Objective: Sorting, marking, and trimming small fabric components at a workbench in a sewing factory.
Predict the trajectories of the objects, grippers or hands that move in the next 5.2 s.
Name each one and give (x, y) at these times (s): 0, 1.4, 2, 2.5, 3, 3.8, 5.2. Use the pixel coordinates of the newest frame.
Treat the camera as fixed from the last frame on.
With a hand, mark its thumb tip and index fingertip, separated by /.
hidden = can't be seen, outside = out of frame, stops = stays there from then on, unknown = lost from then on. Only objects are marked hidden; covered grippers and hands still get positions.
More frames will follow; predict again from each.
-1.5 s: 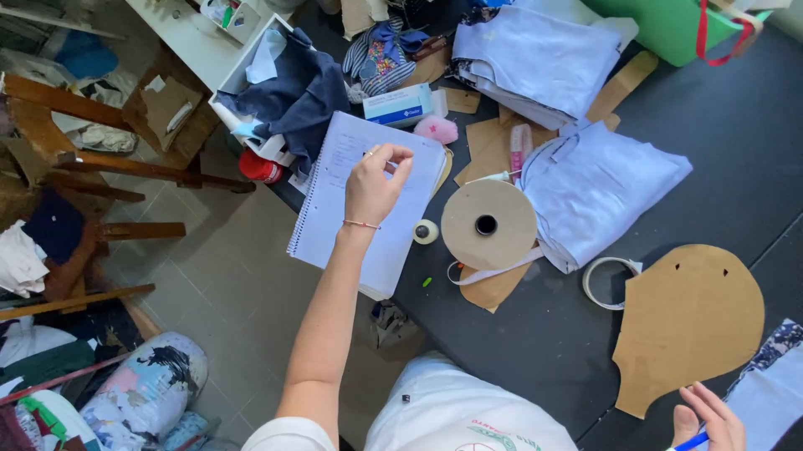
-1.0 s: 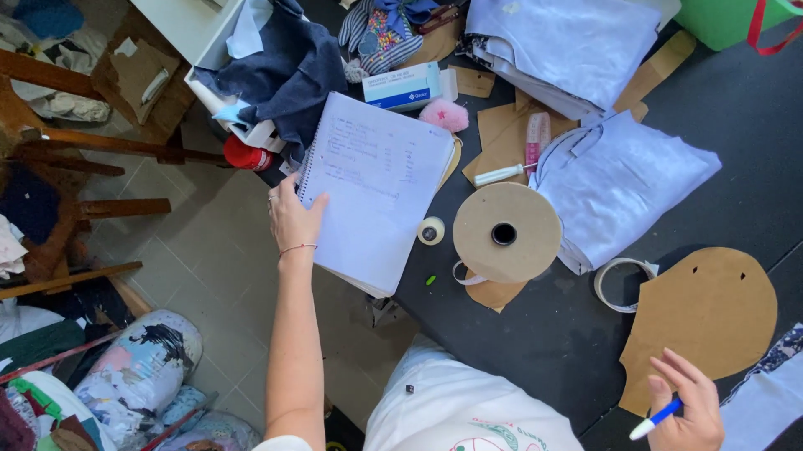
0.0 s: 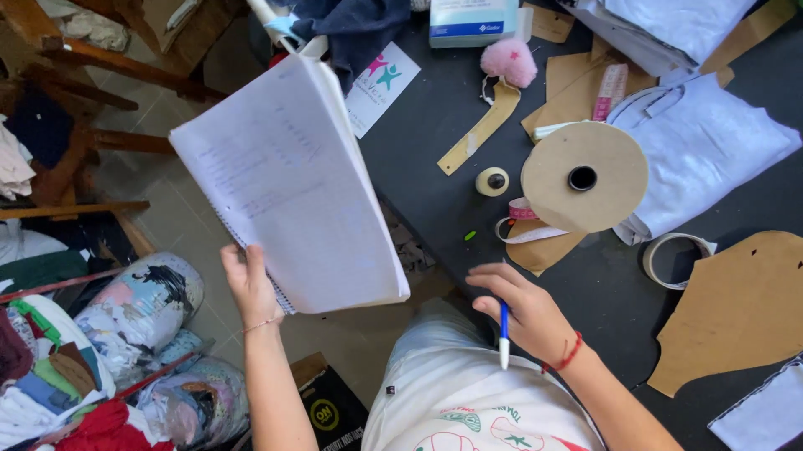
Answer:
spiral notebook: (289, 194) (390, 155) stops
blue and white pen: (504, 331) (726, 294) (669, 1) outside outside outside (655, 268)
stack of white fabric pieces with floral edges: (659, 28) (659, 28) (659, 28) outside outside outside (674, 39)
pink heart pincushion: (508, 61) (508, 61) (508, 61) (508, 61) (508, 52) (514, 43) (514, 43)
bunch of brown paper patterns: (575, 90) (575, 90) (575, 90) (575, 90) (575, 90) (648, 65) (570, 111)
left hand: (253, 245)/(251, 247) (490, 129)/(496, 123) (561, 89)/(552, 56) (567, 81)/(562, 57) (545, 109)/(552, 61) (565, 121)/(627, 93) (574, 217)/(585, 113)
right hand: (473, 296)/(469, 280) (735, 255)/(673, 251) (624, 28)/outside outside outside outside (601, 243)/(612, 236)

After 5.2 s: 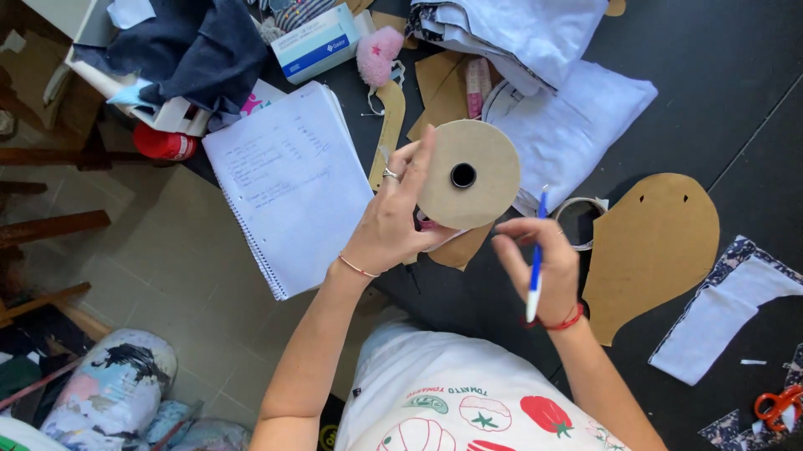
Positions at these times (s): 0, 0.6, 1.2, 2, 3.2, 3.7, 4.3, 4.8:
blue and white pen: (537, 257) (467, 246) (549, 226) (603, 290) (614, 230) (687, 277) stops
stack of white fabric pieces with floral edges: (508, 35) (508, 35) (508, 35) (508, 35) (508, 35) (508, 35) outside outside
stack of pale blue-white fabric pieces: (571, 132) (571, 132) (571, 132) (571, 132) (571, 132) (579, 130) (693, 18) (693, 18)
cardboard spool of white elastic: (464, 174) (466, 186) (514, 284) (573, 350) (530, 344) stops
small bottle with black nozzle: hidden (389, 217) (274, 188) stops
white-handled screwdriver: (448, 131) (448, 131) (448, 131) (456, 164) (360, 201) stops
left hand: (461, 223)/(432, 130) (403, 252)/(410, 244) (276, 190)/(236, 169) (460, 200)/(461, 175) (562, 209)/(583, 164) (581, 188)/(631, 137) (525, 97)/(606, 25) (638, 13)/outside
right hand: (497, 237)/(502, 230) (450, 203)/(483, 192) (520, 235)/(535, 233) (577, 345)/(618, 304) (616, 231)/(609, 225) (687, 160)/(600, 153) (760, 71)/outside (744, 75)/(630, 73)

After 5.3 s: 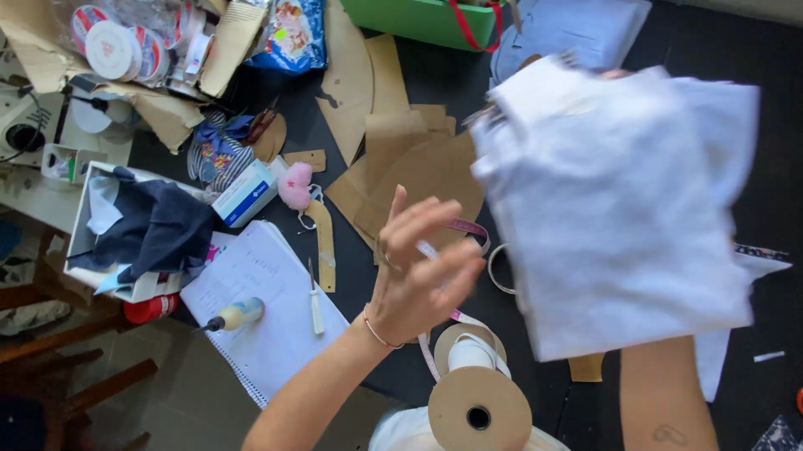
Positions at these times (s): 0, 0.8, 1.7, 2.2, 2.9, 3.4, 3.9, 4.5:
blue and white pen: (618, 303) (618, 303) (618, 303) (618, 303) (618, 303) (618, 303) (618, 303) (693, 346)
stack of white fabric pieces with floral edges: (615, 207) (567, 111) (567, 111) (567, 111) (567, 111) (567, 111) (567, 111) hidden
pink measuring tape: (462, 269) (420, 282) (489, 306) (529, 320) stops
bunch of brown paper patterns: (414, 175) (414, 175) (484, 186) (474, 204) (466, 207) (459, 206) (469, 215) (597, 337)
small tapered cardboard template: hidden hidden hidden hidden (388, 194) (405, 343) (419, 309) outside
left hand: (481, 252)/(472, 247) (432, 242)/(415, 229) (509, 312)/(506, 276) (415, 267)/(382, 244) (428, 283)/(420, 244) (433, 294)/(426, 240) (418, 330)/(408, 275) outside
right hand: (728, 15)/outside (448, 224)/(456, 188) (477, 251)/(493, 211) (508, 249)/(520, 222) (488, 255)/(522, 209) (452, 249)/(482, 210) (514, 249)/(519, 235) (672, 365)/(681, 362)

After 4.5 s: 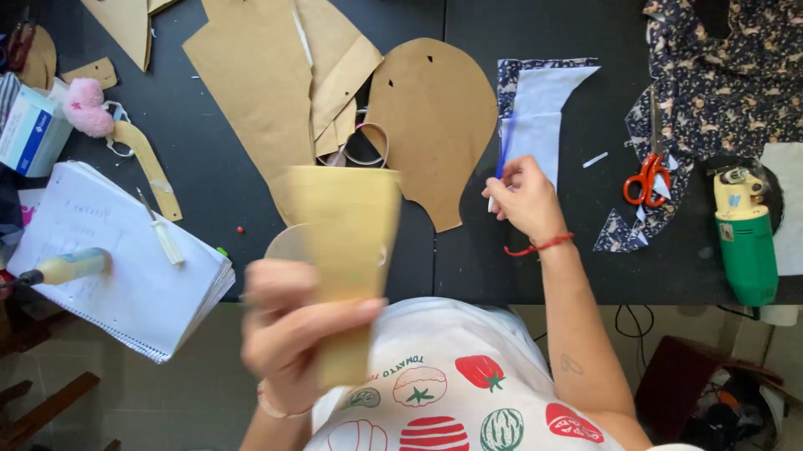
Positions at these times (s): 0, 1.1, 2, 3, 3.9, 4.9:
blue and white pen: (502, 157) (705, 181) (695, 161) (601, 110) (623, 121) (567, 94)
small tapered cardboard template: (345, 257) (558, 172) (552, 166) (534, 141) (535, 139) (528, 141)
left hand: (359, 332)/(369, 304) (542, 199)/(559, 163) (537, 199)/(553, 162) (541, 168)/(548, 144) (538, 170)/(556, 135) (542, 184)/(555, 141)
right hand: (493, 182)/(502, 178) (687, 179)/(674, 173) (701, 159)/(665, 170) (568, 117)/(571, 117) (600, 124)/(602, 123) (555, 115)/(558, 104)

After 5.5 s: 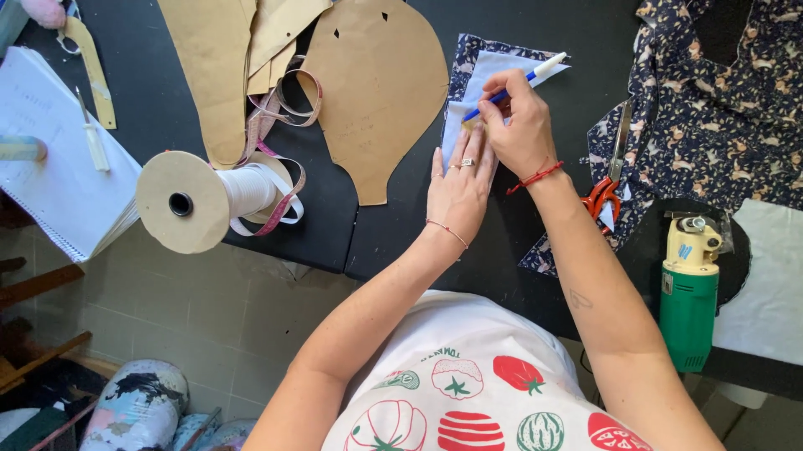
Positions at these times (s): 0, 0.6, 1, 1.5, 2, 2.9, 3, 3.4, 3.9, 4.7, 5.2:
blue and white pen: (513, 88) (521, 182) stops
small tapered cardboard template: (470, 127) (400, 138) (354, 146) stops
white and floral fabric scrap: (477, 88) (477, 88) (477, 88) (477, 88) (466, 119) (459, 109) (458, 108) (458, 98) (469, 117) (472, 121) (473, 123)
green electric rotary cutter: (689, 294) (689, 294) (687, 269) (474, 302) (440, 279) (432, 225) (431, 214) (439, 186) (453, 291) (470, 287) (470, 272)
left hand: (480, 179)/(493, 137) (422, 161)/(431, 111) (436, 206)/(432, 194) (428, 208)/(422, 204) (424, 200)/(414, 201) (415, 199)/(404, 202) (413, 198)/(404, 201) (409, 195)/(403, 201) (365, 124)/(368, 125) (441, 219)/(455, 210) (443, 219)/(453, 212)
right hand: (483, 103)/(486, 92) (607, 218)/(615, 212) (654, 282)/(709, 281) (481, 288)/(458, 282) (410, 272)/(447, 274) (398, 202)/(432, 217) (395, 189)/(430, 205) (409, 159)/(448, 173) (425, 296)/(455, 292) (436, 274)/(464, 281) (431, 260)/(461, 264)

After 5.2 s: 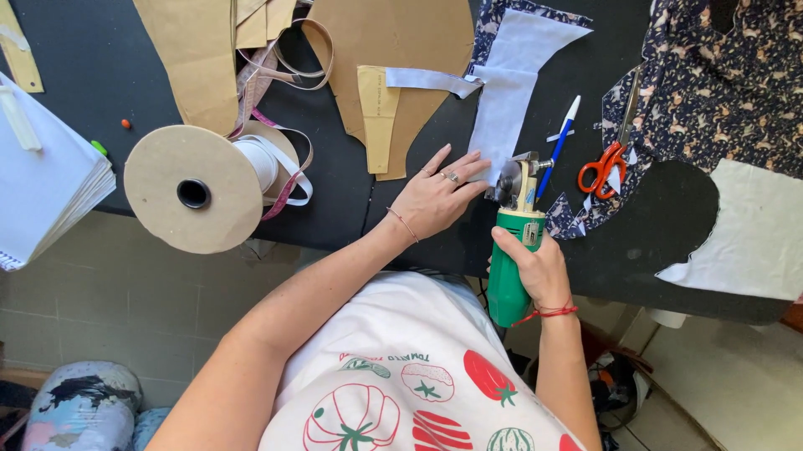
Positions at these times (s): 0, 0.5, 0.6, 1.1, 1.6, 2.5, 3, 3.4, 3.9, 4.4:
white and floral fabric scrap: (511, 88) (507, 82) (505, 82) (503, 80) (503, 79) (489, 106) (483, 110) (483, 109) (488, 106) (482, 119)
green electric rotary cutter: (516, 244) (519, 220) (520, 216) (521, 193) (529, 171) (579, 159) (572, 146) (556, 137) (548, 147) (553, 169)
left hand: (473, 191)/(487, 184) (471, 191)/(485, 184) (471, 191)/(483, 184) (469, 194)/(479, 187) (468, 196)/(483, 189) (455, 192)/(459, 186) (450, 188)/(459, 183) (453, 192)/(462, 181) (448, 213)/(456, 207) (441, 217)/(454, 210)
right hand: (477, 236)/(495, 236) (479, 211)/(498, 217) (478, 205)/(496, 212) (477, 178)/(499, 186) (480, 177)/(503, 177) (563, 189)/(567, 148) (552, 176)/(559, 134) (537, 166)/(549, 128) (523, 180)/(537, 142) (537, 200)/(539, 151)

